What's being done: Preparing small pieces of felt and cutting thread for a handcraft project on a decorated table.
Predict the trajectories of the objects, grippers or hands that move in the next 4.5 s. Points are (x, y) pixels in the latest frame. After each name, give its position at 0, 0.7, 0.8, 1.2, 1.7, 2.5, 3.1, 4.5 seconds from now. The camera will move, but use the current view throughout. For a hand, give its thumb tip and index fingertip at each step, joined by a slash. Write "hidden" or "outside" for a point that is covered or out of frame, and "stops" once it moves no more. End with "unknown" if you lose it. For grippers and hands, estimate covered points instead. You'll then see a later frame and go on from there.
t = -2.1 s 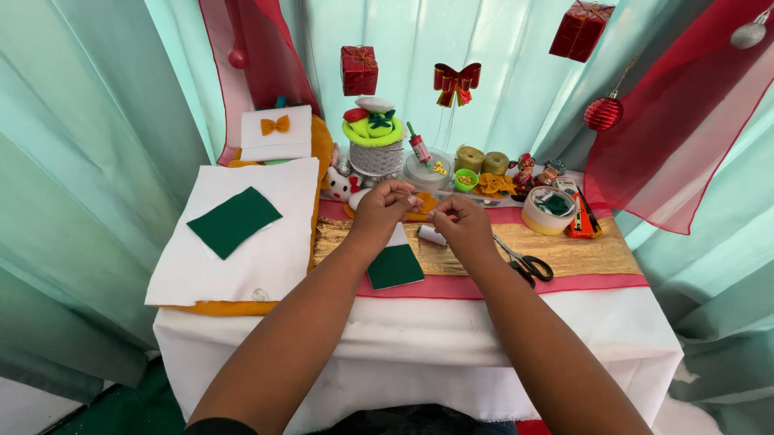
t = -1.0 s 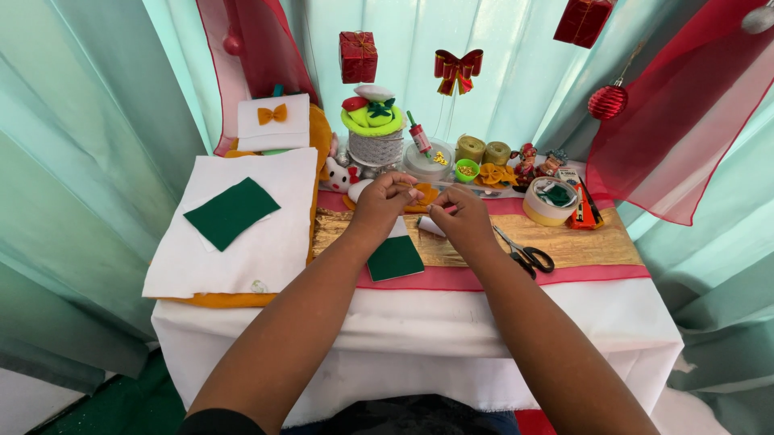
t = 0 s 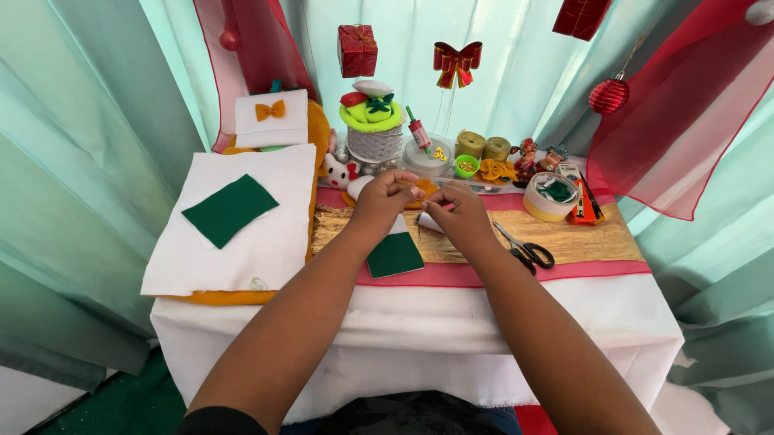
length of white thread: hidden hidden hidden hidden hidden hidden (423, 211) (426, 181)
left hand: (418, 189)/(419, 178) (413, 186)/(417, 177) (413, 186)/(416, 178) (415, 187)/(417, 179) (412, 190)/(410, 170) (418, 200)/(423, 206) (418, 201)/(424, 203) (395, 176)/(395, 181)
right hand: (425, 204)/(428, 204) (422, 200)/(424, 201) (422, 202)/(423, 201) (422, 203)/(423, 202) (432, 201)/(429, 201) (426, 201)/(422, 189) (429, 203)/(422, 193) (455, 199)/(446, 182)

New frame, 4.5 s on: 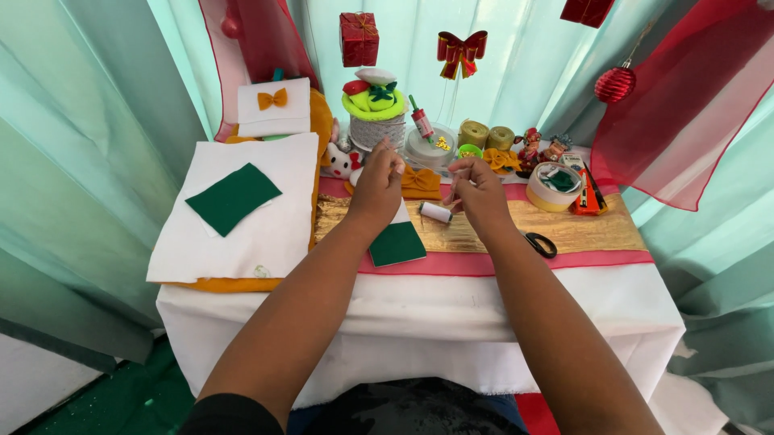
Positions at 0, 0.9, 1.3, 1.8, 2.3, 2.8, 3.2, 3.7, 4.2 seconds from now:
length of white thread: (429, 170) (434, 166) (438, 158) hidden hidden hidden hidden hidden hidden
left hand: (399, 165)/(398, 170) (378, 151)/(380, 154) (366, 148)/(368, 147) (336, 139)/(336, 136) (330, 142)/(333, 142) (424, 199)/(419, 199) (422, 179)/(428, 170) (434, 184)/(441, 202) (431, 183)/(441, 201)
right hand: (459, 188)/(450, 171) (481, 175)/(475, 164) (504, 160)/(502, 148) (550, 154)/(568, 144) (589, 159)/(609, 151) (520, 154)/(536, 130) (454, 178)/(462, 149) (447, 183)/(457, 150) (449, 175)/(449, 177)

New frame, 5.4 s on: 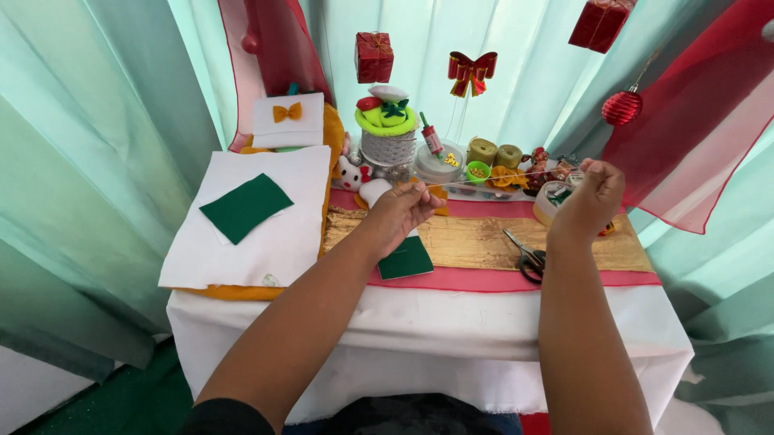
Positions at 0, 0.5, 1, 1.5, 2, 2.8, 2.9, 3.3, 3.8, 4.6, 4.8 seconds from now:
black-handled scissors: (527, 256) (527, 256) (527, 256) (527, 256) (527, 256) (527, 256) (527, 256) (526, 251) (538, 249) (458, 220) (460, 217)
length of white thread: (503, 176) (521, 175) (532, 181) (549, 188) (556, 190) (470, 194) (468, 196) (458, 202) hidden hidden hidden
sewing needle: hidden (409, 210) hidden hidden hidden (399, 215) (401, 217) (384, 196) (385, 197) hidden hidden
left hand: (421, 183)/(426, 198) (411, 172)/(412, 183) (408, 170)/(409, 178) (402, 168)/(407, 176) (398, 169)/(405, 175) (407, 179)/(419, 187) (408, 182)/(420, 189) (378, 169)/(389, 170) (384, 163)/(392, 165) (423, 189)/(438, 198) (423, 188)/(438, 196)
right hand: (600, 164)/(587, 169) (647, 181)/(640, 177) (670, 200)/(666, 196) (700, 214)/(686, 205) (716, 212)/(705, 203) (528, 221)/(521, 206) (533, 244)/(533, 230) (531, 274)/(538, 248) (538, 267)/(547, 252) (457, 243)/(451, 216) (459, 239)/(451, 216)

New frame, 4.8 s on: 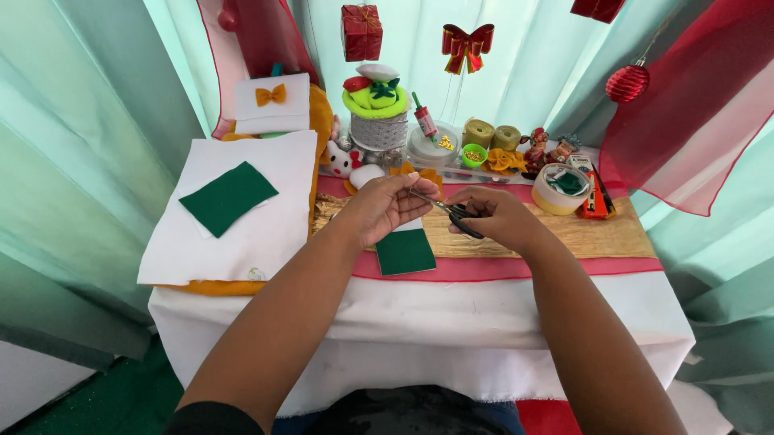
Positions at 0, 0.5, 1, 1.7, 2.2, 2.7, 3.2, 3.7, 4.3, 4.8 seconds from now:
black-handled scissors: (452, 213) (452, 213) (459, 215) (486, 223) (510, 222) stops
length of white thread: hidden hidden hidden (427, 200) (427, 191) (426, 182) (421, 178) hidden hidden hidden
sewing needle: hidden hidden hidden (403, 207) (414, 195) (425, 184) (425, 186) hidden hidden hidden
left hand: (417, 175)/(434, 183) (419, 176)/(434, 186) (415, 172)/(431, 181) (412, 174)/(422, 183) (420, 180)/(426, 191) (421, 184)/(431, 193) (407, 162)/(412, 171) (421, 187)/(426, 192) (421, 169)/(418, 169) (424, 174)/(427, 173)
right hand: (456, 227)/(448, 204) (456, 229)/(445, 206) (466, 228)/(454, 206) (485, 243)/(482, 211) (423, 199)/(416, 179) (435, 184)/(436, 178) (436, 184)/(436, 178) (433, 189)/(431, 183) (422, 189)/(414, 177) (421, 188)/(423, 186)

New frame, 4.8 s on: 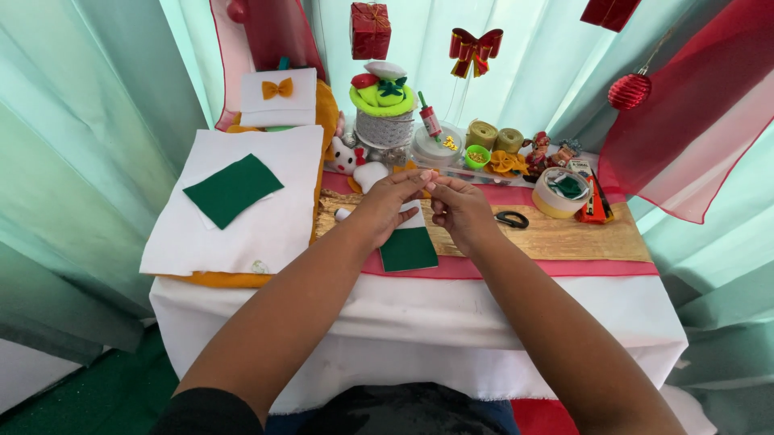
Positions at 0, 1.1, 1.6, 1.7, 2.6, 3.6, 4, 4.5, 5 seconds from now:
left hand: (430, 172)/(432, 172) (442, 178)/(442, 178) (439, 170)/(441, 170) (450, 165)/(453, 166) (427, 166)/(430, 170) (436, 180)/(438, 181) (444, 181)/(445, 186) (442, 176)/(444, 179) (437, 175)/(439, 179)
right hand: (426, 186)/(427, 185) (445, 194)/(449, 198) (457, 182)/(461, 183) (460, 178)/(467, 182) (452, 177)/(451, 174) (452, 184)/(453, 189) (455, 179)/(454, 183) (448, 173)/(449, 174) (447, 175)/(441, 176)

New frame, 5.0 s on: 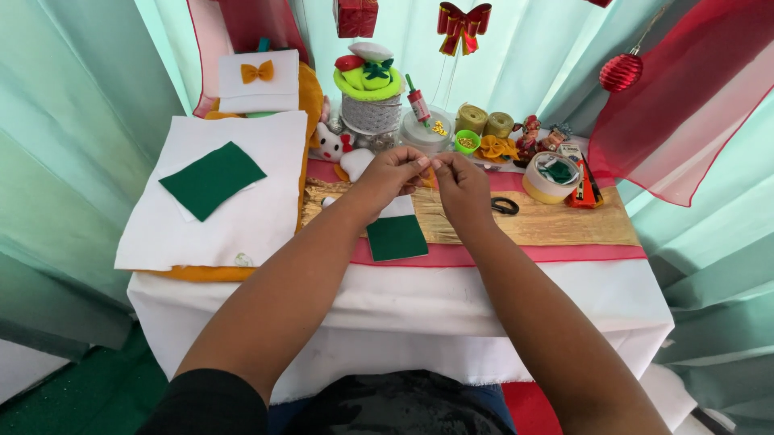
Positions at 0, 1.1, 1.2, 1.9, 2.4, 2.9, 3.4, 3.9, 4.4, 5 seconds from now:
length of white thread: hidden (433, 164) (430, 163) (431, 163) (432, 164) (426, 159) (416, 174) (433, 160) (438, 169) hidden
left hand: (426, 160)/(428, 164) (424, 168)/(422, 153) (422, 165)/(420, 151) (424, 158)/(423, 160) (428, 163)/(428, 157) (419, 152)/(418, 153) (408, 141)/(407, 141) (423, 163)/(419, 153) (435, 175)/(438, 175) (424, 161)/(427, 161)
right hand: (437, 160)/(431, 161) (438, 164)/(439, 160) (438, 162)/(439, 160) (436, 163)/(435, 162) (434, 162)/(434, 162) (433, 164)/(432, 163) (419, 182)/(418, 178) (445, 158)/(441, 153) (444, 162)/(441, 142) (429, 169)/(429, 162)

